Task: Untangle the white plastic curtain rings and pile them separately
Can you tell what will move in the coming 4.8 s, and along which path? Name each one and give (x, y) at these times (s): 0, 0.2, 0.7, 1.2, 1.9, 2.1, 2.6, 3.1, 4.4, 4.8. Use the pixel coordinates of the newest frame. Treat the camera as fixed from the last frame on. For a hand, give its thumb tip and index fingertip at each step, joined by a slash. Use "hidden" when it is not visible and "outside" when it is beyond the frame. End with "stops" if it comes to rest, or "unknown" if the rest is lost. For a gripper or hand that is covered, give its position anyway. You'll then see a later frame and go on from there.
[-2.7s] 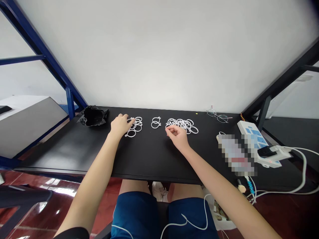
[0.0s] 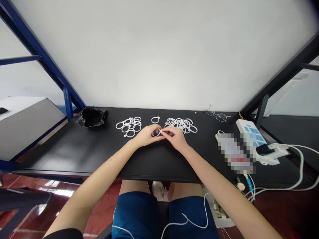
white plastic curtain ring: (156, 132) (156, 133) (157, 135) (157, 134) (157, 135) (157, 133) (148, 126) hidden hidden hidden
white plastic curtain ring: (155, 119) (155, 119) (155, 119) (155, 119) (155, 119) (155, 119) (155, 119) (155, 119) (161, 127) (159, 128)
left hand: (164, 138)/(161, 132) (162, 138)/(159, 133) (159, 137)/(157, 135) (159, 136)/(157, 136) (159, 136)/(157, 135) (160, 136)/(159, 134) (153, 129)/(150, 124) (136, 122)/(134, 119) (159, 133)/(159, 137) (159, 133)/(160, 135)
right hand: (162, 132)/(160, 133) (161, 134)/(159, 134) (161, 135)/(160, 136) (160, 134)/(160, 136) (161, 135)/(161, 135) (161, 134)/(161, 135) (162, 134)/(162, 135) (162, 134)/(162, 136) (164, 131)/(164, 127) (165, 132)/(164, 128)

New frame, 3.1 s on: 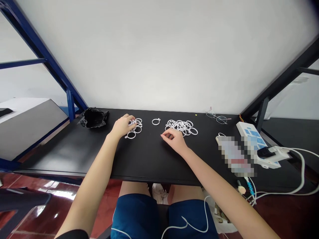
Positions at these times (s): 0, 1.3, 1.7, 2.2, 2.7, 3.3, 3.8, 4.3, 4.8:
white plastic curtain ring: (156, 121) (162, 129) (160, 129) (159, 130) stops
left hand: (137, 124)/(135, 121) (160, 135)/(160, 139) (160, 135)/(161, 137) (160, 135)/(160, 138) (160, 135)/(161, 137) (161, 136)/(165, 129) stops
right hand: (162, 135)/(163, 137) (165, 133)/(164, 128) (166, 134)/(165, 129) (165, 134)/(163, 131) (164, 134)/(163, 133) (164, 135)/(162, 134) stops

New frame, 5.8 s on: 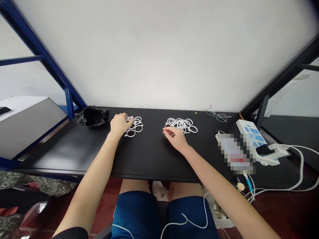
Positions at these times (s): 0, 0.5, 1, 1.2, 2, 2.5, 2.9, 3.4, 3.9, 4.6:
white plastic curtain ring: hidden hidden (168, 127) (168, 129) (160, 131) (161, 134) (163, 133) (163, 133) (163, 133) (161, 132)
left hand: (133, 118)/(129, 118) (138, 117)/(136, 122) (156, 131)/(151, 135) (156, 131)/(152, 135) (160, 130)/(159, 129) (160, 133)/(162, 132) (161, 133)/(162, 132) (162, 133)/(163, 133) (162, 132)/(163, 132) (160, 129)/(159, 130)
right hand: (165, 132)/(162, 131) (166, 131)/(163, 131) (171, 129)/(168, 128) (169, 133)/(166, 132) (163, 136)/(160, 136) (161, 133)/(160, 132) stops

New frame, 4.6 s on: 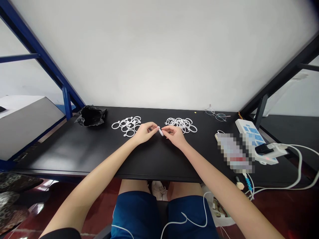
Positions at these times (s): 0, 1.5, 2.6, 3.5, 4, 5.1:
white plastic curtain ring: hidden hidden (167, 126) (158, 131) stops
left hand: (159, 129)/(158, 129) (135, 117)/(135, 117) (148, 123)/(150, 124) (161, 134)/(163, 130) (160, 133)/(161, 126) (159, 136)/(159, 134)
right hand: (161, 132)/(161, 130) (162, 132)/(162, 132) (169, 131)/(165, 131) (159, 134)/(159, 133) stops

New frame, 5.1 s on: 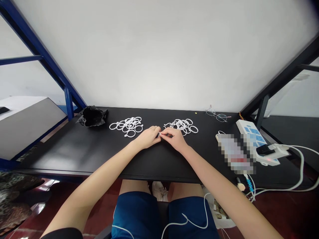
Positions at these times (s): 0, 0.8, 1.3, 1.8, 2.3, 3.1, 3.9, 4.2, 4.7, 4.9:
white plastic curtain ring: (168, 125) (168, 125) (168, 125) (168, 125) (168, 125) (168, 125) (164, 131) (163, 130) (162, 129) (162, 128)
left hand: (159, 136)/(160, 135) (159, 136)/(159, 136) (160, 136)/(157, 137) (159, 136)/(157, 137) (161, 133)/(159, 134) (153, 126)/(153, 130) (139, 119)/(139, 119) (139, 121)/(139, 121) (145, 120)/(145, 120) (163, 134)/(162, 123)
right hand: (160, 135)/(159, 136) (160, 135)/(157, 136) (159, 136)/(157, 137) (159, 136)/(158, 136) (163, 132)/(161, 133) (165, 133)/(163, 131) (164, 134)/(163, 133) (164, 134)/(163, 134) (162, 132)/(162, 133) (162, 131)/(164, 131)

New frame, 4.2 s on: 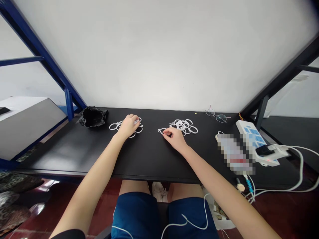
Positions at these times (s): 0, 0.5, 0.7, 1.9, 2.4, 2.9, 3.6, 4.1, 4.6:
left hand: (139, 121)/(139, 122) (145, 121)/(144, 121) (162, 134)/(162, 123) (163, 139)/(164, 131) (163, 140)/(163, 133) (163, 139)/(164, 134) (164, 138)/(166, 136) (161, 132)/(161, 128) (141, 122)/(139, 118)
right hand: (164, 135)/(163, 134) (162, 133)/(162, 133) (162, 131)/(164, 131) (162, 131)/(161, 130) (162, 132)/(161, 130) (163, 130)/(161, 130) (165, 127)/(163, 133) (167, 124)/(163, 128) (167, 125)/(163, 127)

